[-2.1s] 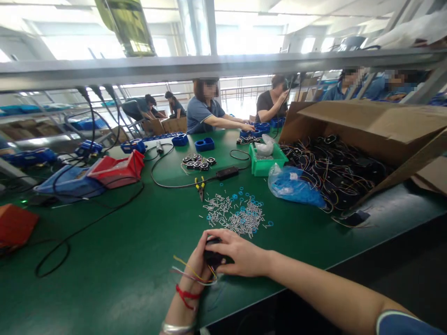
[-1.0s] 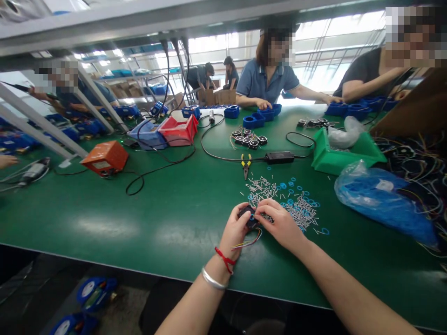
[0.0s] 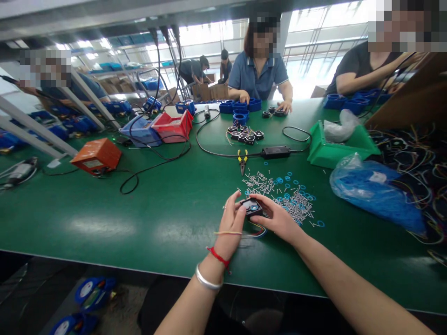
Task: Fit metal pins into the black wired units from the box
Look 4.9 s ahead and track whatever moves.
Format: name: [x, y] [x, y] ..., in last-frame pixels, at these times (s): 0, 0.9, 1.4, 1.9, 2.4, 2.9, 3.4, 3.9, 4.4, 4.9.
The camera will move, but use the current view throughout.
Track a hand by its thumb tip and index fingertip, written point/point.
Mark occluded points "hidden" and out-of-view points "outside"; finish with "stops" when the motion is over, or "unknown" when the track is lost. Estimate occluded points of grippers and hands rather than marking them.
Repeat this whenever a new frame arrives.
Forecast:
black wired unit: [251, 207] [220, 197] [246, 204] [250, 210] [249, 209] [239, 200] [244, 204] [243, 204] [247, 203] [242, 200]
left hand: [245, 209]/[244, 195] [219, 196]/[220, 193] [244, 206]/[245, 200] [248, 208]/[253, 201] [246, 206]/[256, 204] [236, 201]/[240, 197] [242, 204]/[245, 199] [242, 205]/[244, 199] [245, 206]/[246, 199] [238, 205]/[242, 196]
right hand: [253, 218]/[250, 195] [252, 190]/[246, 184] [267, 192]/[264, 193] [259, 199]/[258, 198] [259, 200]/[257, 200] [264, 199]/[263, 198] [260, 199]/[259, 199] [259, 199]/[256, 193] [258, 200]/[252, 198] [265, 199]/[264, 199]

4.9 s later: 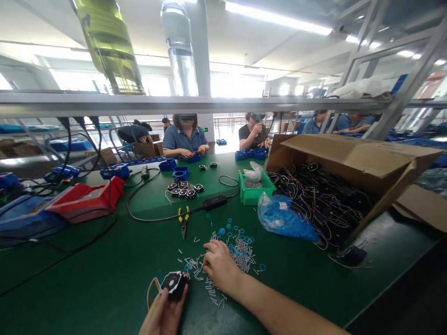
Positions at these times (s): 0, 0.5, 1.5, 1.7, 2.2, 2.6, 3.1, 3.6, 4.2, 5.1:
black wired unit: [174, 285] [177, 282] [178, 294] [179, 294] [185, 315] [183, 314] [178, 289] [190, 227] [197, 192] [197, 192]
left hand: [169, 294]/[172, 279] [172, 292]/[169, 282] [164, 295]/[175, 286] [165, 294]/[179, 285] [175, 297]/[193, 306] [174, 294]/[192, 306] [159, 288]/[176, 276] [155, 287]/[166, 284] [174, 294]/[179, 284] [180, 304]/[190, 294]
right hand: [205, 266]/[205, 266] [184, 292]/[185, 288] [207, 257]/[208, 259] [203, 261]/[205, 262] [184, 290]/[187, 293] [188, 290]/[186, 300] [174, 302]/[173, 278] unknown

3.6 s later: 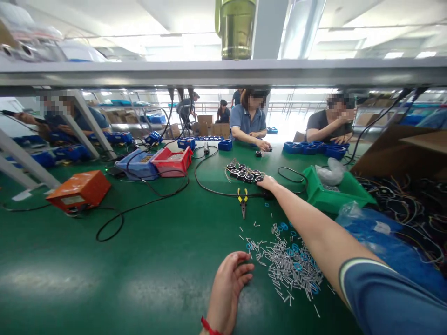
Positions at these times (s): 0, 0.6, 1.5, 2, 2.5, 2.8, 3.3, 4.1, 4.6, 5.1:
black wired unit: [255, 209] [259, 176] stops
black wired unit: hidden hidden [267, 290] [257, 280] [257, 278] [260, 282] [256, 285] [250, 269] [243, 258] [255, 269]
left hand: [238, 255]/[246, 256] [252, 268]/[255, 262] [272, 286]/[274, 279] [265, 280]/[258, 263] [266, 283]/[260, 263] [266, 280]/[262, 266] [266, 282]/[259, 267] [254, 273]/[252, 261] [239, 262]/[243, 256] [249, 269]/[253, 263]

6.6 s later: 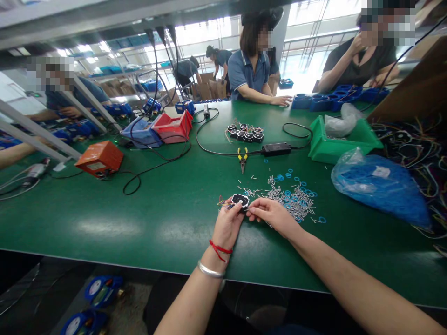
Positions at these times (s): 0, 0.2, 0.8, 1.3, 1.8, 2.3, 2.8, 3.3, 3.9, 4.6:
black wired unit: [240, 202] [241, 201] [238, 200] [237, 202] [235, 205] [241, 211] [243, 211] [229, 202] [242, 214] [247, 222]
left hand: [242, 204]/[241, 199] [242, 204]/[239, 197] [238, 202]/[237, 197] [230, 200]/[238, 199] [230, 201]/[241, 201] [235, 203]/[250, 207] [237, 204]/[250, 208] [223, 198]/[235, 198] [233, 202]/[250, 207] [241, 209]/[256, 213]
right hand: [250, 209]/[249, 210] [251, 209]/[250, 212] [257, 203]/[257, 207] [257, 206]/[257, 208] [257, 203]/[255, 201] [256, 199]/[255, 200] [255, 204]/[253, 206] [250, 202]/[247, 200] [243, 198]/[243, 203] [246, 206]/[247, 210]

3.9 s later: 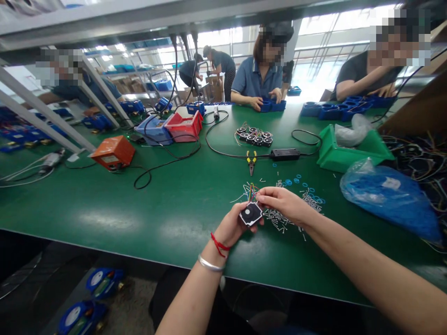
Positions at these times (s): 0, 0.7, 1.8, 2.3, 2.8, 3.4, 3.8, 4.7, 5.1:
black wired unit: [251, 215] [256, 223] [276, 143] [278, 140] stops
black wired unit: hidden hidden hidden hidden hidden [265, 213] [245, 204] [252, 208] [249, 207]
left hand: [247, 202]/[263, 208] [255, 209]/[269, 214] [250, 196]/[254, 200] [262, 203]/[263, 205] [267, 206]/[265, 205] [254, 202]/[269, 210] [253, 208]/[245, 192] [262, 216]/[254, 195] [259, 213]/[254, 198]
right hand: [258, 198]/[257, 204] [261, 206]/[262, 211] [273, 135]/[278, 133] [376, 172]/[370, 163] outside [287, 213]/[285, 213] [285, 184]/[283, 183] [276, 189]/[274, 192] [262, 207]/[259, 209]

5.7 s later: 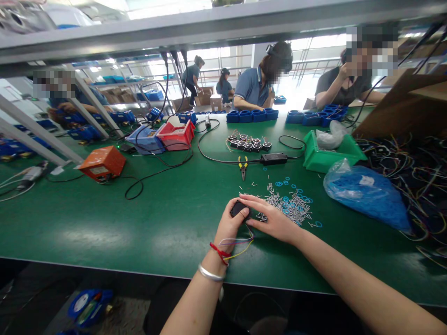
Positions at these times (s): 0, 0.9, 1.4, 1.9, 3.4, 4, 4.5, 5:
black wired unit: [240, 211] [253, 204] [235, 201] [242, 201] [241, 201] [245, 204] [246, 204] [241, 204]
left hand: [246, 210]/[243, 200] [258, 213]/[255, 202] [243, 206]/[234, 194] [239, 202]/[241, 201] [240, 204]/[239, 198] [245, 207]/[240, 200] [247, 208]/[240, 200] [238, 204]/[240, 201]
right hand: [251, 222]/[241, 201] [264, 204]/[258, 202] [264, 212]/[264, 215] [264, 212]/[264, 214] [260, 215]/[261, 214] [263, 205]/[258, 204] [258, 212]/[257, 214] [263, 205]/[262, 203]

